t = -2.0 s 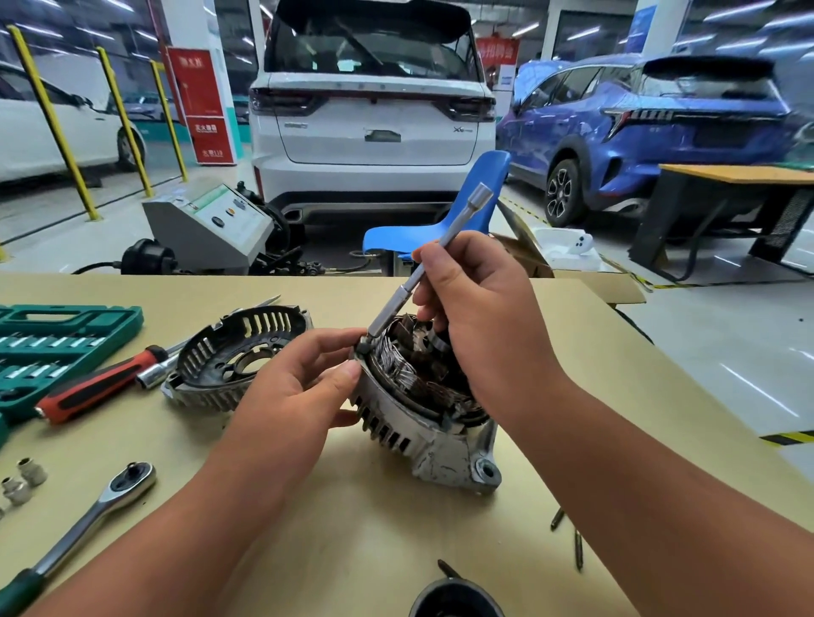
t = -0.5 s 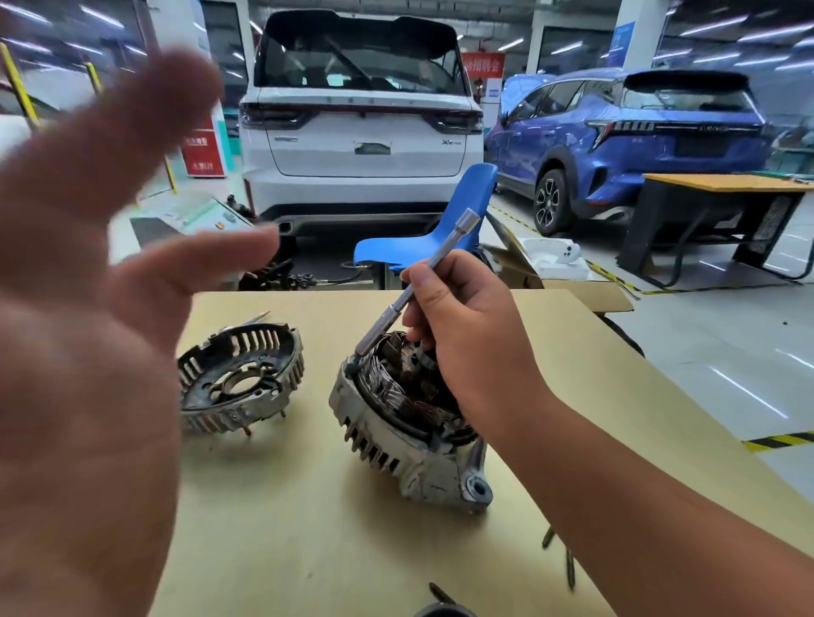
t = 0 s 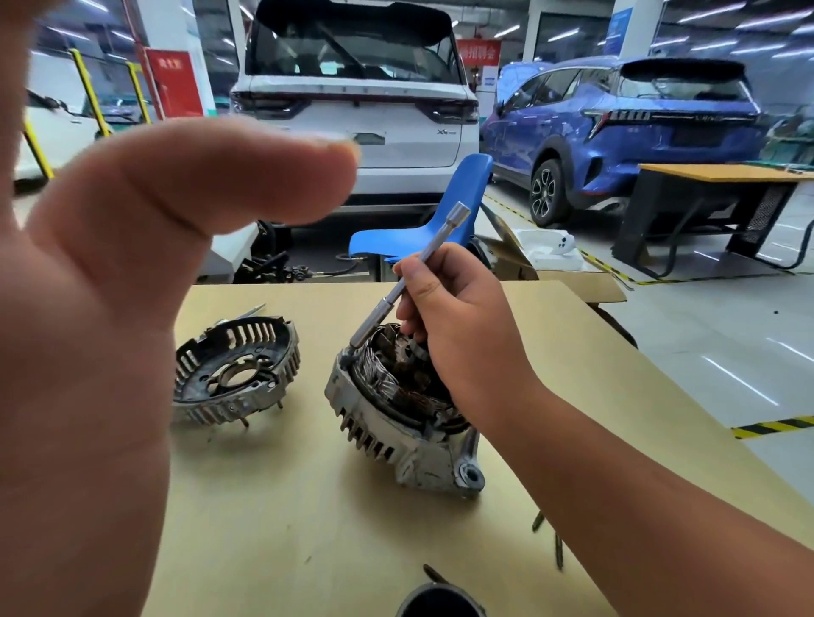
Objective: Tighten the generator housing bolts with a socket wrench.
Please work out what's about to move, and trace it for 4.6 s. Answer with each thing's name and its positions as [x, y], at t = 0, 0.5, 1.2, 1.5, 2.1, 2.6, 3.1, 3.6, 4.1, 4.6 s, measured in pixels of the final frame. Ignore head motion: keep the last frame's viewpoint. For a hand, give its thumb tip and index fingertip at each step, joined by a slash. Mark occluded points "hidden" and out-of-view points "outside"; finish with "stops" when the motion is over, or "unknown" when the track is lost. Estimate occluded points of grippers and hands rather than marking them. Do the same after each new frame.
generator body with exposed windings: [404, 407] [404, 407] [404, 413] [403, 414] [404, 414] [407, 413] [403, 416] [404, 416] [410, 423] [414, 428]
right hand: [410, 262]/[402, 287] [410, 262]/[405, 287] [425, 266]/[393, 261] [403, 256]/[399, 278] [419, 263]/[394, 266] [416, 262]/[394, 267] [415, 261]/[393, 269] [410, 259]/[395, 274] [411, 263]/[398, 281] [404, 260]/[406, 279]

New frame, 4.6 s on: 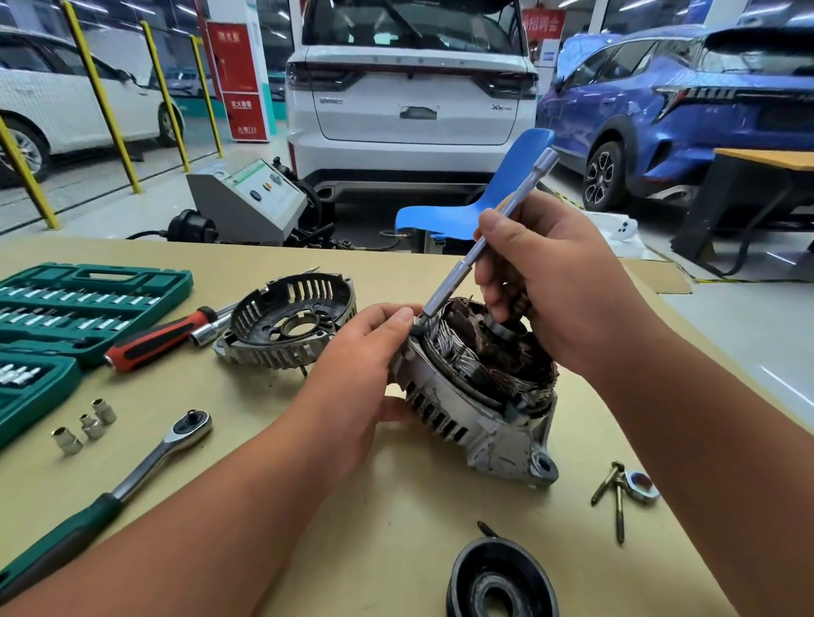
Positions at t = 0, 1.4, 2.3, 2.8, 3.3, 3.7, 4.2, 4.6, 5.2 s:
right hand: [484, 212]/[484, 233] [496, 214]/[469, 221] [491, 212]/[481, 241] [493, 210]/[480, 243] [493, 211]/[477, 241] [497, 211]/[469, 221] [498, 217]/[469, 219] [492, 210]/[473, 230] [490, 217]/[474, 222]

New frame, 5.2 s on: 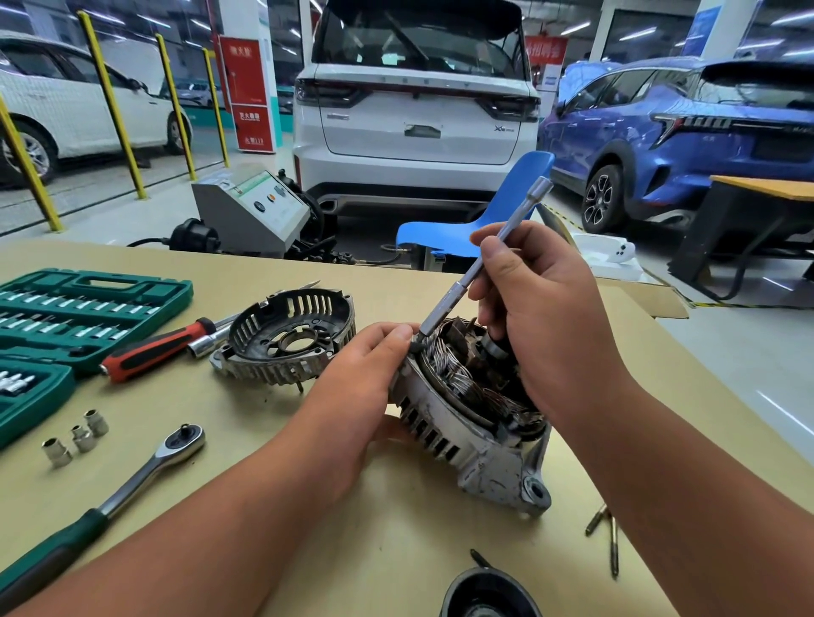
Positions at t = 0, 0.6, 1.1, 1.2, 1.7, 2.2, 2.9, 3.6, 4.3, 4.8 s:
right hand: [490, 242]/[474, 247] [490, 240]/[475, 263] [485, 236]/[489, 269] [484, 235]/[488, 269] [490, 237]/[482, 267] [484, 237]/[485, 271] [483, 237]/[482, 262] [496, 239]/[470, 245] [493, 238]/[467, 251] [499, 238]/[472, 245]

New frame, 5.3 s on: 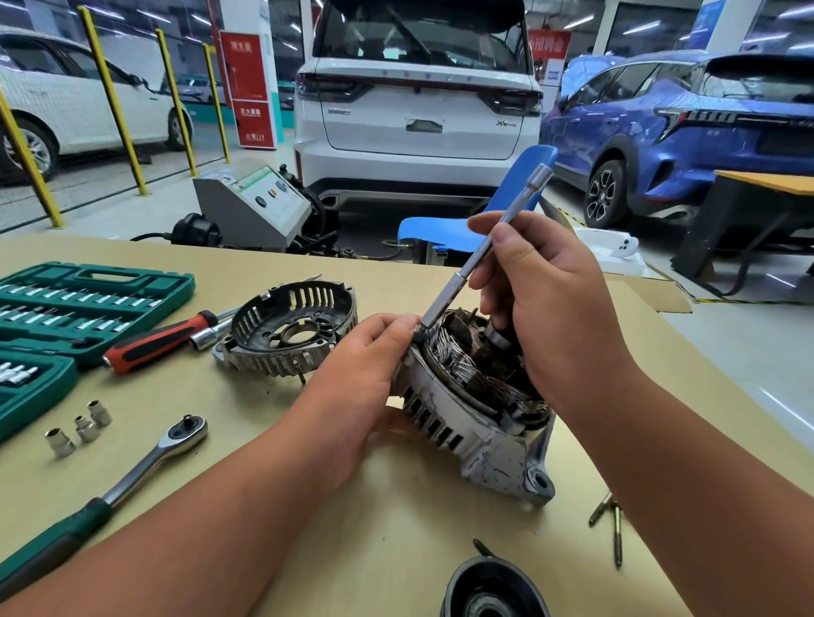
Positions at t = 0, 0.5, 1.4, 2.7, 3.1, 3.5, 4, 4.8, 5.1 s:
right hand: [501, 227]/[471, 232] [494, 228]/[475, 236] [491, 228]/[486, 257] [492, 223]/[489, 249] [501, 230]/[472, 234] [488, 228]/[489, 250] [489, 228]/[481, 246] [485, 229]/[491, 252] [491, 232]/[479, 245]

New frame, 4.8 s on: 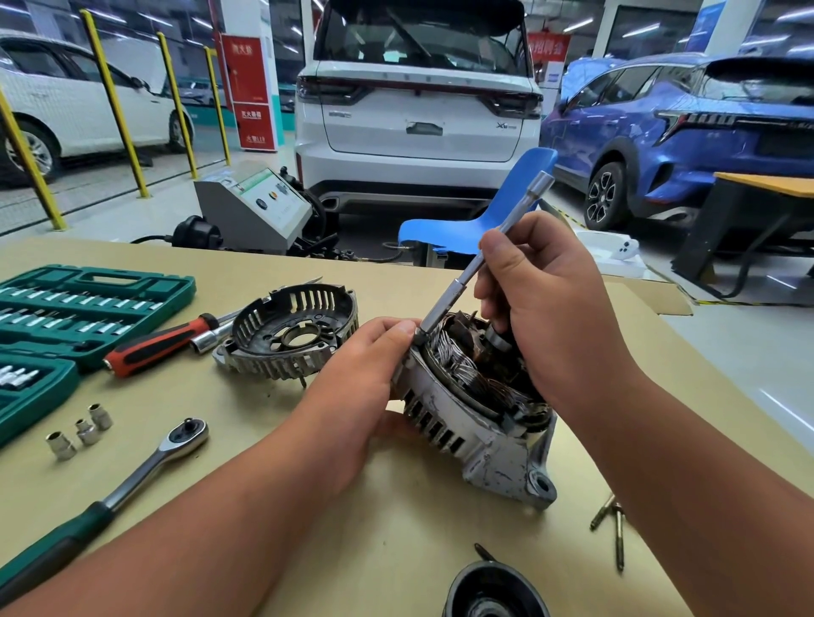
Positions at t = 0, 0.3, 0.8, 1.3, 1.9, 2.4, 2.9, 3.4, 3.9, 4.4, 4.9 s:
right hand: [486, 233]/[492, 256] [492, 235]/[480, 249] [488, 233]/[488, 257] [489, 231]/[487, 252] [498, 233]/[473, 242] [499, 234]/[475, 241] [496, 231]/[475, 247] [498, 232]/[472, 247] [495, 232]/[472, 247] [494, 234]/[471, 249] [491, 235]/[480, 256]

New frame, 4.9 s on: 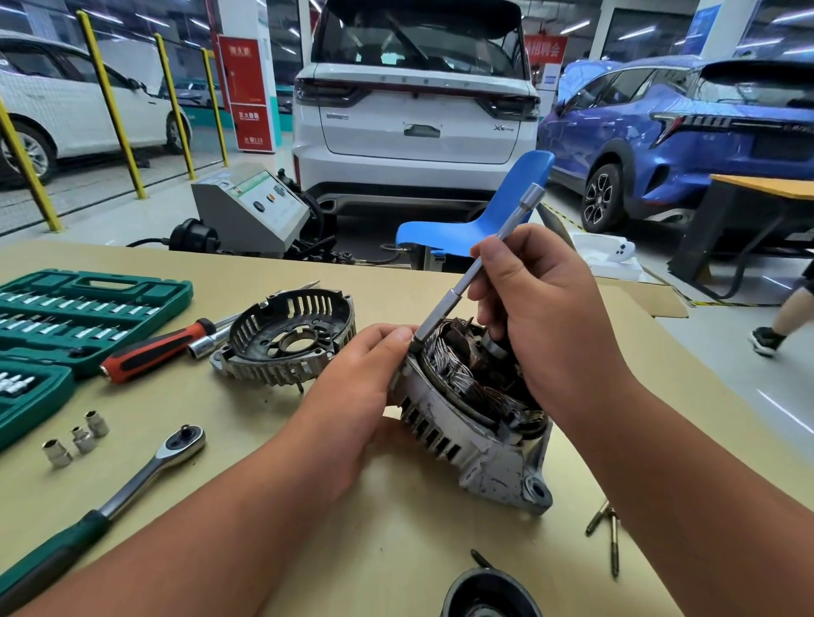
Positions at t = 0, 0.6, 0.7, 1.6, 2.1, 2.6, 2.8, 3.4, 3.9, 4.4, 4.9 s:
silver socket extension bar: [478, 263] [479, 265] [477, 263] [475, 262] [478, 264] [481, 264] [480, 263] [483, 262] [493, 260] [513, 256] [535, 230]
generator body with exposed windings: [471, 412] [471, 413] [471, 413] [471, 412] [472, 412] [471, 412] [471, 411] [475, 407] [474, 401] [480, 391] [471, 390]
left hand: [408, 333]/[429, 346] [406, 332]/[428, 343] [408, 333]/[429, 344] [407, 333]/[430, 349] [408, 331]/[432, 345] [404, 331]/[430, 345] [403, 328]/[429, 343] [480, 444]/[427, 288] [457, 413]/[417, 298] [496, 447]/[422, 295] [455, 422]/[429, 305]
right hand: [488, 243]/[477, 265] [489, 240]/[476, 256] [495, 243]/[469, 247] [490, 242]/[465, 254] [485, 242]/[476, 268] [489, 239]/[475, 263] [489, 235]/[475, 260] [491, 235]/[471, 253] [506, 239]/[481, 250] [522, 236]/[501, 240] [552, 205]/[516, 216]

